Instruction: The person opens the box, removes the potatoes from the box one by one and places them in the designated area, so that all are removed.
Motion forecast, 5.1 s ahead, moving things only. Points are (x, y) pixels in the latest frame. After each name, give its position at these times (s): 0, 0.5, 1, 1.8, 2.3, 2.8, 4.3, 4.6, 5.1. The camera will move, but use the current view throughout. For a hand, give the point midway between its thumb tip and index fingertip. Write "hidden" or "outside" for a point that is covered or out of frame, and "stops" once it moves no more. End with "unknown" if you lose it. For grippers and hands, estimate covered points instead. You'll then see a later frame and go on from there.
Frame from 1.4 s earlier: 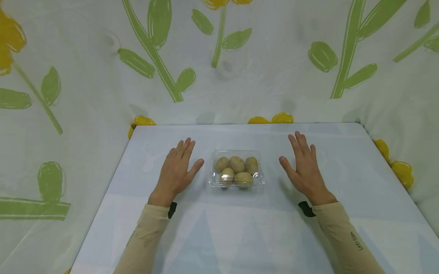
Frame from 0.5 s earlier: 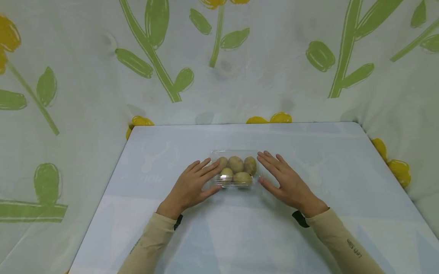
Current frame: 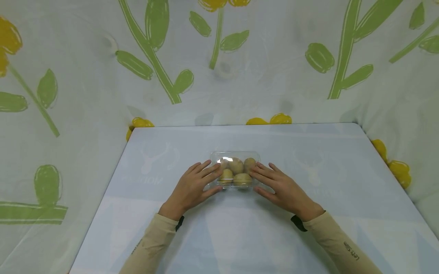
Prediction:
left hand: (220, 182) (221, 183) (222, 182) (222, 180) (219, 180) (219, 179) (219, 177) (219, 172) (213, 162)
right hand: (253, 183) (253, 184) (251, 184) (251, 184) (250, 183) (249, 183) (249, 179) (250, 175) (256, 162)

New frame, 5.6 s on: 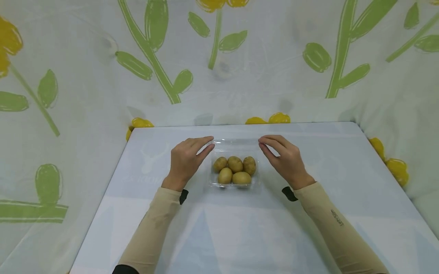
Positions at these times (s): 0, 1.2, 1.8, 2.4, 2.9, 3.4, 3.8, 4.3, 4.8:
left hand: (211, 143) (210, 139) (210, 143) (210, 146) (208, 146) (210, 168) (214, 175) (214, 175) unknown
right hand: (260, 144) (258, 131) (254, 141) (253, 147) (265, 143) (272, 138) (256, 142) (238, 157) (236, 175)

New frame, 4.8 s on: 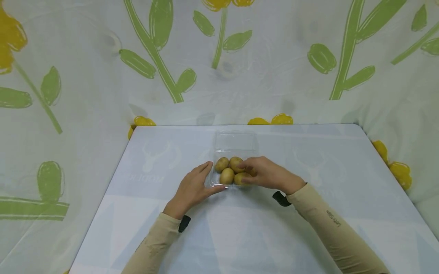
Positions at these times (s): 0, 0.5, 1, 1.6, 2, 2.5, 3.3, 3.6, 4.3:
yellow potato: (242, 179) (242, 179) (242, 179) (242, 178) (241, 177) (240, 178) (242, 178) (245, 175) (266, 155)
right hand: (239, 176) (237, 181) (236, 181) (238, 177) (238, 177) (237, 178) (237, 179) (240, 174) (262, 155)

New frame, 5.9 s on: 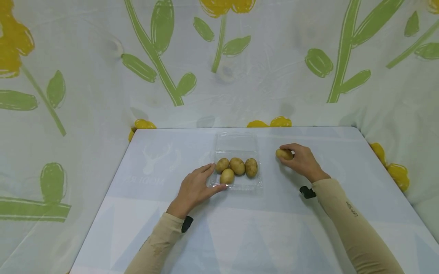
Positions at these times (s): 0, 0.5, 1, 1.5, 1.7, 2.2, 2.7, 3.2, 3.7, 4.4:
right hand: (280, 155) (279, 155) (278, 154) (273, 147) (269, 146) (248, 153) (231, 162) (225, 171) (224, 175) (223, 179)

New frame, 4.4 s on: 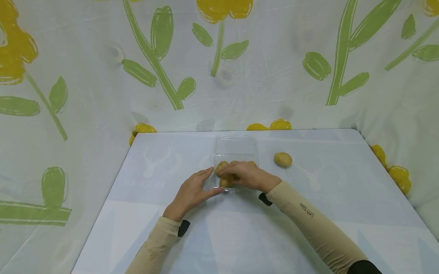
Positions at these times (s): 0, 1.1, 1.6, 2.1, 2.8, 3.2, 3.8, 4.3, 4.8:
yellow potato: (226, 180) (226, 181) (226, 181) (226, 180) (231, 173) (245, 168) (279, 154) (297, 149) (304, 154)
right hand: (223, 182) (223, 184) (223, 184) (223, 181) (229, 176) (241, 170) (277, 155) (297, 151) (303, 154)

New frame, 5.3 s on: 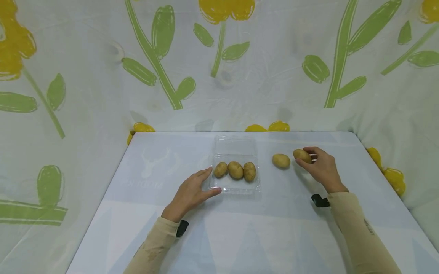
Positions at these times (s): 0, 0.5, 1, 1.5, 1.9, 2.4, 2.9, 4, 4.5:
right hand: (300, 155) (297, 158) (296, 159) (299, 156) (299, 149) (287, 148) (268, 152) (244, 172) (244, 176)

